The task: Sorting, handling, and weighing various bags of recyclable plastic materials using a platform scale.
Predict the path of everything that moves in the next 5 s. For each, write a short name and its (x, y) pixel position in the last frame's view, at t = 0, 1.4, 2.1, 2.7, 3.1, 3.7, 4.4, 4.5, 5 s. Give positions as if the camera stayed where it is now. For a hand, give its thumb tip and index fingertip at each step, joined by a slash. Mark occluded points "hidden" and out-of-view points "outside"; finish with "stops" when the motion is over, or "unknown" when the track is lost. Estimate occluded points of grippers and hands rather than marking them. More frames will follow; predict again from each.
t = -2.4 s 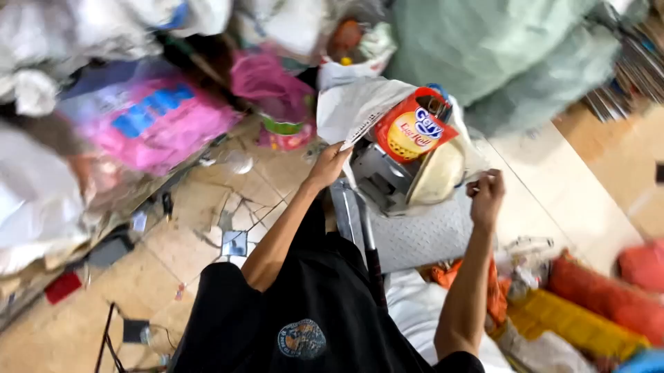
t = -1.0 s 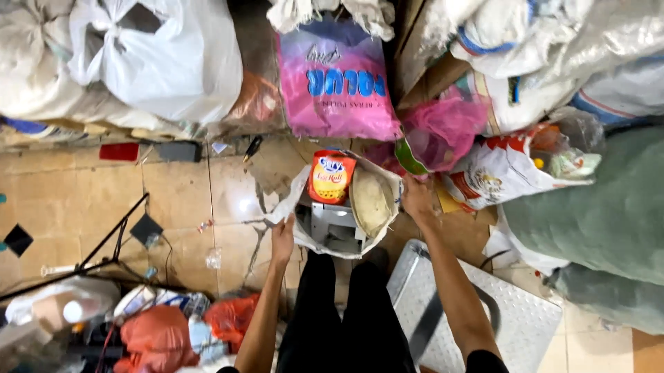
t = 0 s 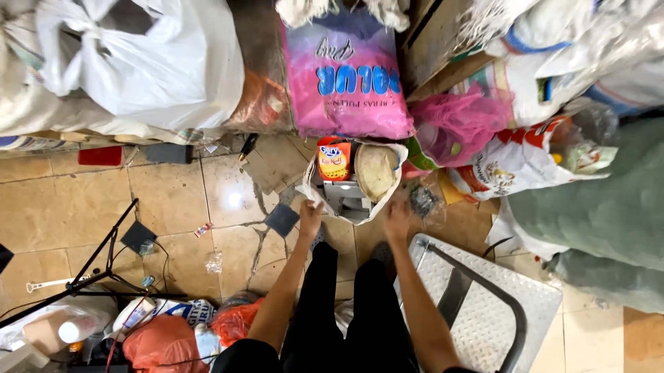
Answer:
white and red printed bag of mixed plastics: (534, 155) (534, 155) (534, 155) (541, 148) (516, 173) (543, 200) outside outside (498, 364)
left hand: (322, 201)/(316, 201) (517, 316)/(537, 299) (605, 198)/(614, 189) (553, 146)/(560, 139) (554, 153)/(552, 139) (588, 170)/(577, 171) outside/(661, 347) (638, 357)/(622, 353) (532, 351)/(528, 341)
right hand: (389, 204)/(394, 197) (543, 340)/(565, 335) (582, 227)/(600, 226) (538, 184)/(550, 193) (509, 220)/(509, 225) (564, 243)/(556, 243) outside outside outside

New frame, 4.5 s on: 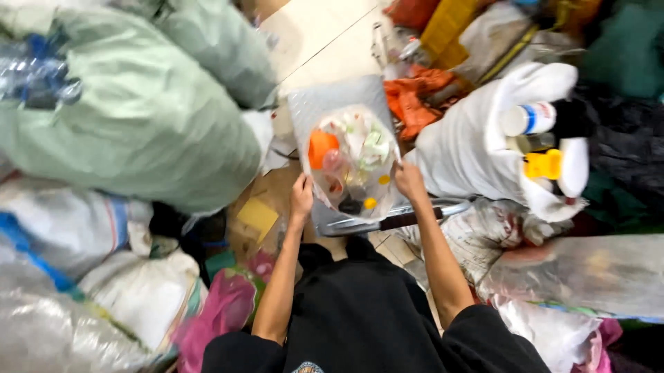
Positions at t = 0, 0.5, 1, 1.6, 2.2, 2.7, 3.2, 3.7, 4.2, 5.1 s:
white and red printed bag of mixed plastics: (353, 163) (378, 182) (388, 175) (376, 159) (358, 134) (346, 107) (353, 61) (359, 9) outside outside
metal platform trolley: (348, 153) (348, 153) (348, 153) (358, 140) (347, 124) (339, 107) (343, 71) (346, 35) (335, 6) outside
left hand: (310, 175)/(314, 176) (353, 196)/(348, 195) (389, 213)/(371, 195) (372, 192)/(360, 189) (346, 164)/(337, 161) (327, 131)/(319, 130) (339, 80)/(332, 80) (348, 27)/(342, 29) outside outside
right hand: (396, 163)/(397, 167) (418, 193)/(420, 194) (427, 202)/(431, 184) (410, 188)/(414, 183) (388, 164)/(391, 164) (373, 131)/(376, 131) (384, 78)/(386, 79) (394, 18)/(395, 20) outside outside

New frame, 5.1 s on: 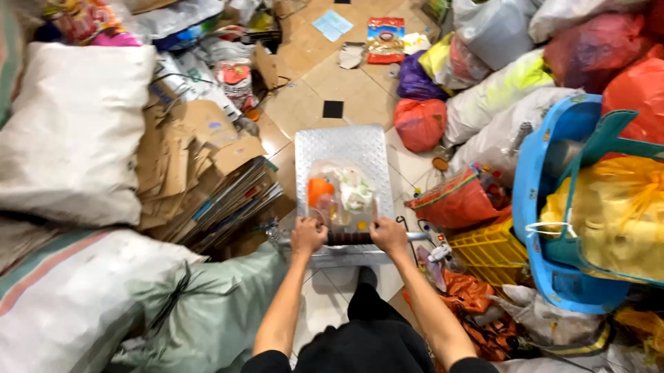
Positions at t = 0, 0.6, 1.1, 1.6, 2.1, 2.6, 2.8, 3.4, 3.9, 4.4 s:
white and red printed bag of mixed plastics: (341, 196) (341, 113) (334, 63) (328, 7) outside outside outside outside outside outside
metal platform trolley: (344, 193) (343, 120) (330, 70) (329, 25) outside outside outside (332, 40) stops
left hand: (324, 230)/(320, 228) (324, 151)/(319, 153) (324, 100)/(320, 103) (319, 49)/(315, 53) (318, 11)/(315, 17) outside outside outside outside outside
right hand: (371, 224)/(375, 226) (368, 145)/(371, 147) (364, 97)/(367, 98) (356, 45)/(358, 48) (352, 3)/(355, 7) outside outside outside outside outside

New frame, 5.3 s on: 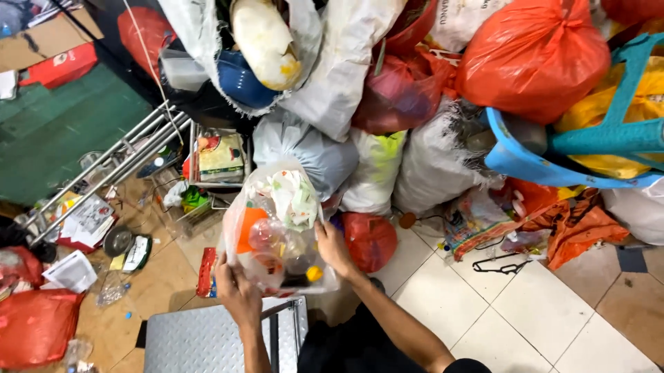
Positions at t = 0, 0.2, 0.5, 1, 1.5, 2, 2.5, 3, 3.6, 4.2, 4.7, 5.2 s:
white and red printed bag of mixed plastics: (278, 228) (289, 218) (256, 208) (99, 31) outside outside outside outside outside outside hidden hidden
metal platform trolley: (223, 342) (223, 342) (223, 342) (223, 342) (223, 342) (223, 342) (223, 342) (223, 342) (223, 342) (223, 342) (223, 342) outside
left hand: (233, 261)/(234, 258) (251, 249)/(251, 247) (216, 231)/(210, 225) (148, 37)/(151, 33) outside outside outside (351, 4)/outside (342, 152)/(316, 138) (290, 283)/(283, 271) outside outside
right hand: (316, 221)/(315, 224) (325, 203)/(325, 207) (291, 189)/(294, 194) (246, 38)/(234, 51) outside outside outside (374, 13)/(385, 3) (359, 116)/(363, 117) (318, 224)/(316, 221) (270, 362)/(258, 361) outside

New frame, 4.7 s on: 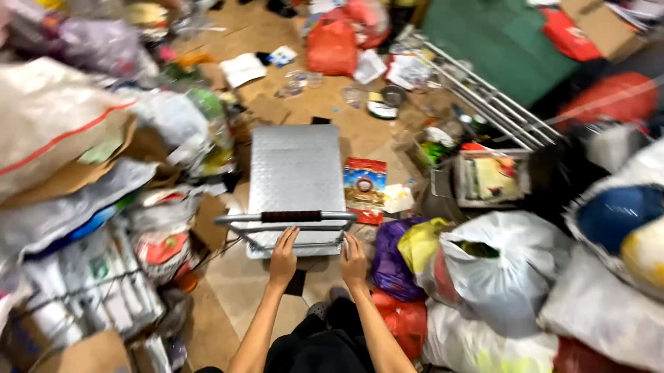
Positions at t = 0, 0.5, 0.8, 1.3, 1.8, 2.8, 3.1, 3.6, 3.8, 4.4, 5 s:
metal platform trolley: (296, 189) (294, 184) (290, 186) (296, 191) (287, 197) (274, 186) stops
left hand: (289, 248)/(297, 228) (284, 231)/(280, 204) (277, 227)/(279, 213) (287, 233)/(287, 231) (258, 248)/(263, 241) (100, 277)/(89, 276) (40, 249)/(26, 247) outside outside outside outside
right hand: (344, 243)/(346, 232) (302, 221)/(303, 197) (301, 222)/(302, 215) (307, 240)/(314, 229) (283, 255)/(286, 244) (115, 237)/(106, 213) (50, 235)/(41, 209) outside outside outside outside

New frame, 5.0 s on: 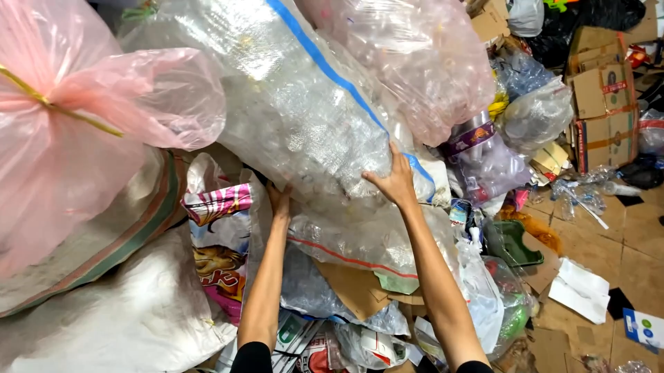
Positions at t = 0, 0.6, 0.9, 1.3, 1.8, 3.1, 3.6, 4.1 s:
large clear bag of plastics with blue stripe: (296, 104) (371, 117) (395, 139) (391, 154) (396, 165) (383, 150) outside (341, 24)
left hand: (293, 182)/(275, 171) (349, 184)/(326, 152) (371, 200)/(342, 171) (356, 209)/(336, 195) (356, 228)/(341, 213) (362, 230)/(340, 200) outside (331, 46)/(309, 22)
right hand: (363, 176)/(392, 141) (424, 193)/(450, 165) (440, 207)/(460, 187) (432, 226)/(457, 202) (431, 241)/(449, 218) (464, 218)/(479, 186) unknown

